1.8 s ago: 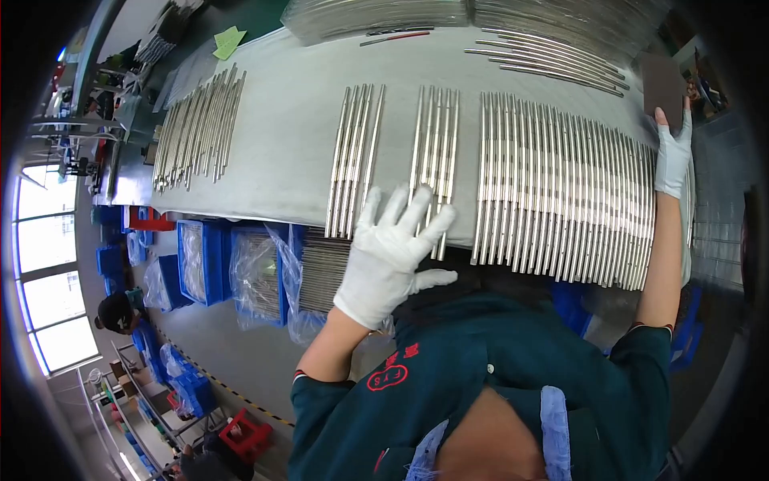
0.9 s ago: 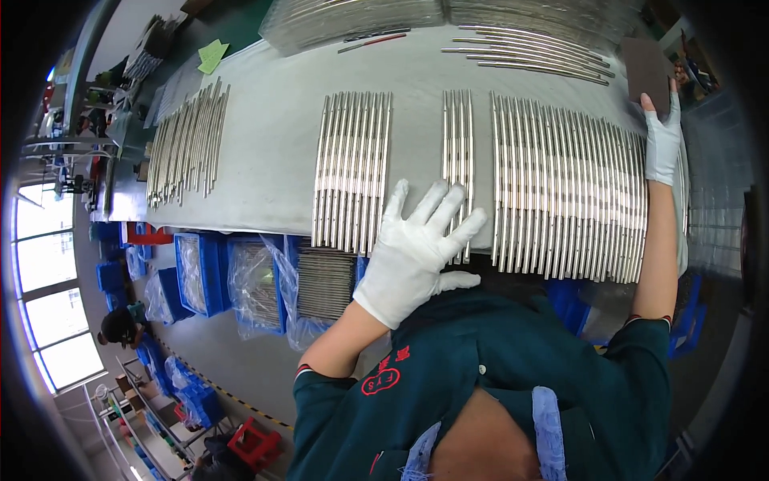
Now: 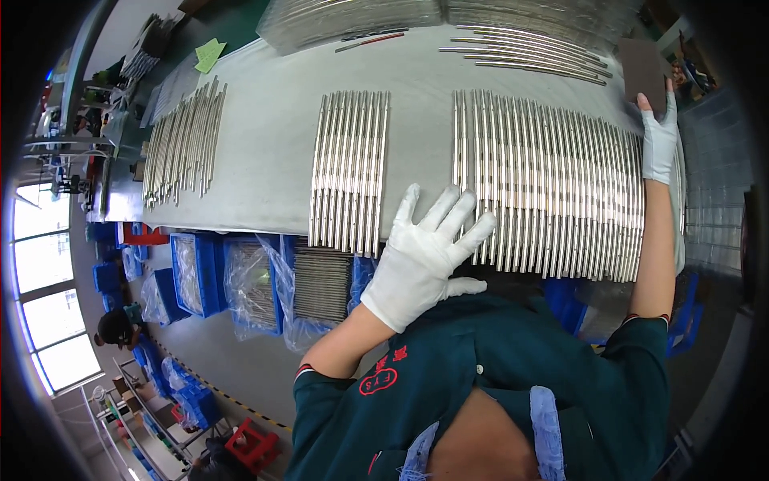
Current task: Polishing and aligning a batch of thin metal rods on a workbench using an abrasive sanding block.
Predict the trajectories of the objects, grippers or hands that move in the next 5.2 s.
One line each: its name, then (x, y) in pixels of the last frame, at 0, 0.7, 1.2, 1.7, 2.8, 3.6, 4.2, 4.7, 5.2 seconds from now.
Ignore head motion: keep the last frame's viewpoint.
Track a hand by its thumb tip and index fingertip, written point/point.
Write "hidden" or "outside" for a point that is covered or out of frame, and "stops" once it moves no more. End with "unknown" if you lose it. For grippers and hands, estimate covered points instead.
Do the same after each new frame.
brown sanding block: (643, 73) (645, 74) (643, 73) hidden (528, 139) (529, 134) (479, 131) (471, 132) (485, 58)
pair of steel rods: (460, 173) (454, 172) (422, 171) (396, 175) stops
left hand: (478, 289)/(490, 215) (471, 289)/(476, 212) (458, 280)/(460, 201) (473, 270)/(482, 205) (473, 233)/(488, 197) (483, 232)/(493, 198) (474, 231)/(492, 194) stops

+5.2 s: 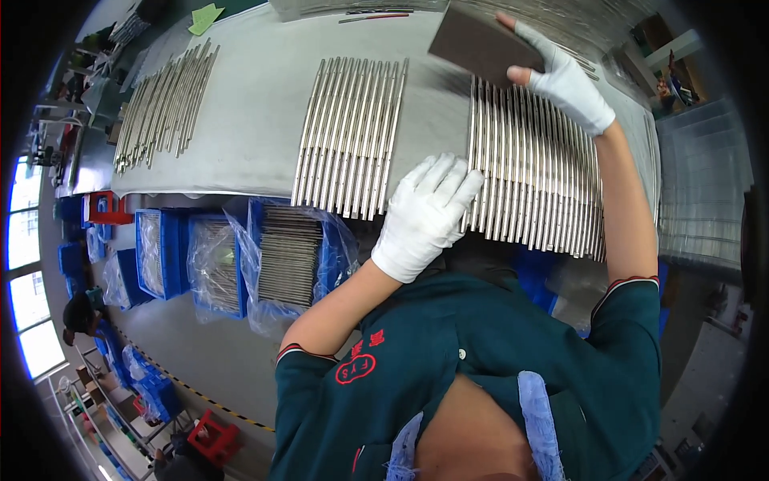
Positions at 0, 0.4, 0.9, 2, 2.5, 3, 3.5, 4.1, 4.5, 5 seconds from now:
brown sanding block: (483, 46) (434, 40) (539, 153) (493, 119) (494, 114) (628, 84) (662, 107) stops
small bunch of steel rods: hidden hidden hidden hidden hidden (480, 157) (466, 155) (474, 156) (433, 143) (412, 140)
left hand: (454, 208)/(475, 172) (471, 248)/(475, 176) (477, 251)/(483, 179) (479, 249)/(484, 181) (483, 247)/(487, 184) (478, 257)/(485, 183) (469, 266)/(495, 205) (484, 274)/(517, 207) (440, 261)/(459, 183) (492, 275)/(526, 209)
right hand: (505, 74)/(497, 23) (465, 52)/(445, 22) (568, 182)/(551, 129) (534, 142)/(506, 95) (529, 134)/(500, 93) (628, 108)/(651, 85) (650, 122)/(679, 125) stops

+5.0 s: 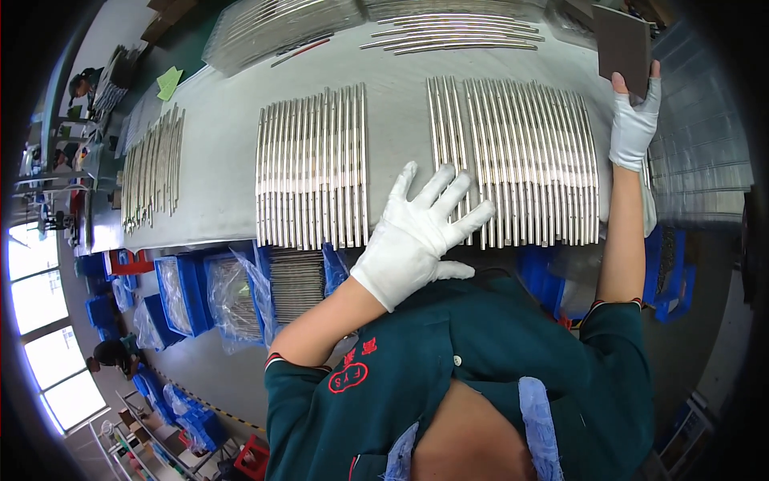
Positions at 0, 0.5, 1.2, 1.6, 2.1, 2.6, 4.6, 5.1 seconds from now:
brown sanding block: (622, 48) (623, 48) (618, 49) (615, 49) (619, 51) (610, 50) hidden (575, 39)
small bunch of steel rods: (448, 156) (435, 156) (397, 156) (380, 162) (380, 162) (380, 162) hidden hidden
bunch of five steel rods: hidden (493, 160) (493, 160) (487, 159) (475, 159) (462, 159) (411, 164) hidden
small bunch of steel rods: hidden hidden hidden hidden hidden (524, 161) (515, 160) (451, 158)
left hand: (469, 275)/(489, 201) (447, 273)/(456, 197) (451, 272)/(458, 191) (506, 262)/(518, 183) (481, 277)/(506, 205) (465, 277)/(483, 201) (515, 278)/(553, 214) (514, 277)/(542, 207)

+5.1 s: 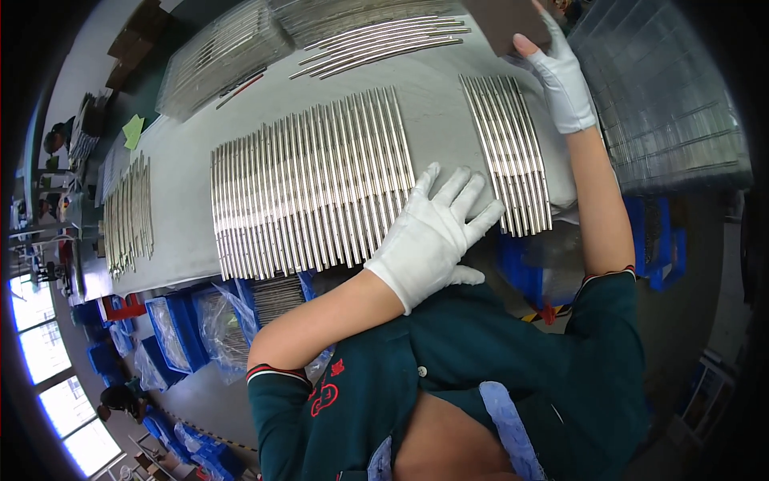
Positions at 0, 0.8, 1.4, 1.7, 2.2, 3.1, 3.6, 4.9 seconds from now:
brown sanding block: (508, 20) (485, 9) hidden hidden hidden (506, 8) (483, 10) (493, 18)
bunch of six steel rods: (505, 153) (501, 156) (476, 158) (492, 156) (452, 156) (434, 161) (434, 161) hidden
thin steel rod: hidden hidden (529, 154) (529, 154) (529, 154) (500, 151) (467, 154) (469, 154)
thin steel rod: hidden hidden (537, 153) (537, 153) (537, 153) (508, 149) (475, 152) (497, 151)
left hand: (478, 277)/(496, 201) (509, 277)/(548, 216) (471, 286)/(505, 218) (502, 278)/(540, 214) (501, 283)/(534, 207) (507, 284)/(534, 204) (485, 275)/(492, 197) (476, 252)/(485, 191)
right hand: (513, 32)/(526, 3) (529, 27)/outside outside outside outside (511, 4)/outside (488, 15)/outside (499, 29)/(514, 4)

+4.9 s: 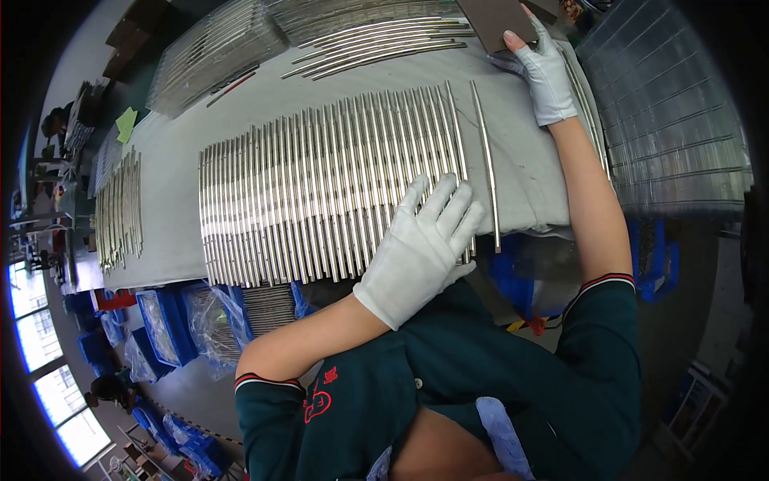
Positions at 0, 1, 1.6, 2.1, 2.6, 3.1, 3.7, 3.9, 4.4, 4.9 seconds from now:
brown sanding block: (496, 22) (493, 22) (454, 138) (507, 127) (566, 103) (567, 100) (477, 146) (517, 133) (492, 130) (508, 130)
thin steel rod: (490, 164) (490, 164) (490, 164) (490, 164) (492, 168) (491, 165) (485, 183) stops
left hand: (464, 265)/(477, 204) (479, 240)/(487, 204) (491, 266)/(490, 230) (490, 268)/(490, 231) (498, 267)/(505, 211) (500, 239)/(507, 207) (502, 271)/(498, 243) stops
right hand: (502, 34)/(519, 8) (503, 43)/(516, 10) (490, 155)/(456, 107) (531, 150)/(507, 104) (576, 131)/(574, 106) (578, 132)/(570, 106) (510, 163)/(486, 113) (542, 152)/(524, 103) (526, 152)/(506, 103) (538, 151)/(514, 101)

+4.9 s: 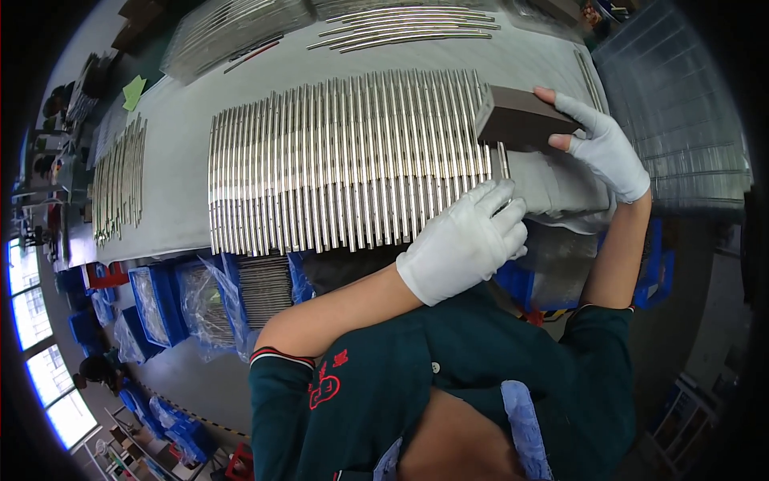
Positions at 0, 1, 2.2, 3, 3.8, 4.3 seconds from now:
brown sanding block: (526, 119) (407, 33) (578, 46) (590, 57) (582, 55) (589, 50)
bunch of five steel rods: hidden hidden (488, 152) (483, 152) (520, 152) (520, 152)
left hand: (516, 255)/(509, 230) (503, 247)/(509, 207) (488, 274)/(516, 205) (478, 281)/(502, 209) (449, 274)/(471, 198) (446, 275)/(466, 201)
right hand: (553, 142)/(534, 92) (431, 40)/(419, 23) (579, 60)/(598, 51) (581, 73)/(629, 67) (574, 71)/(620, 62) (583, 71)/(626, 65)

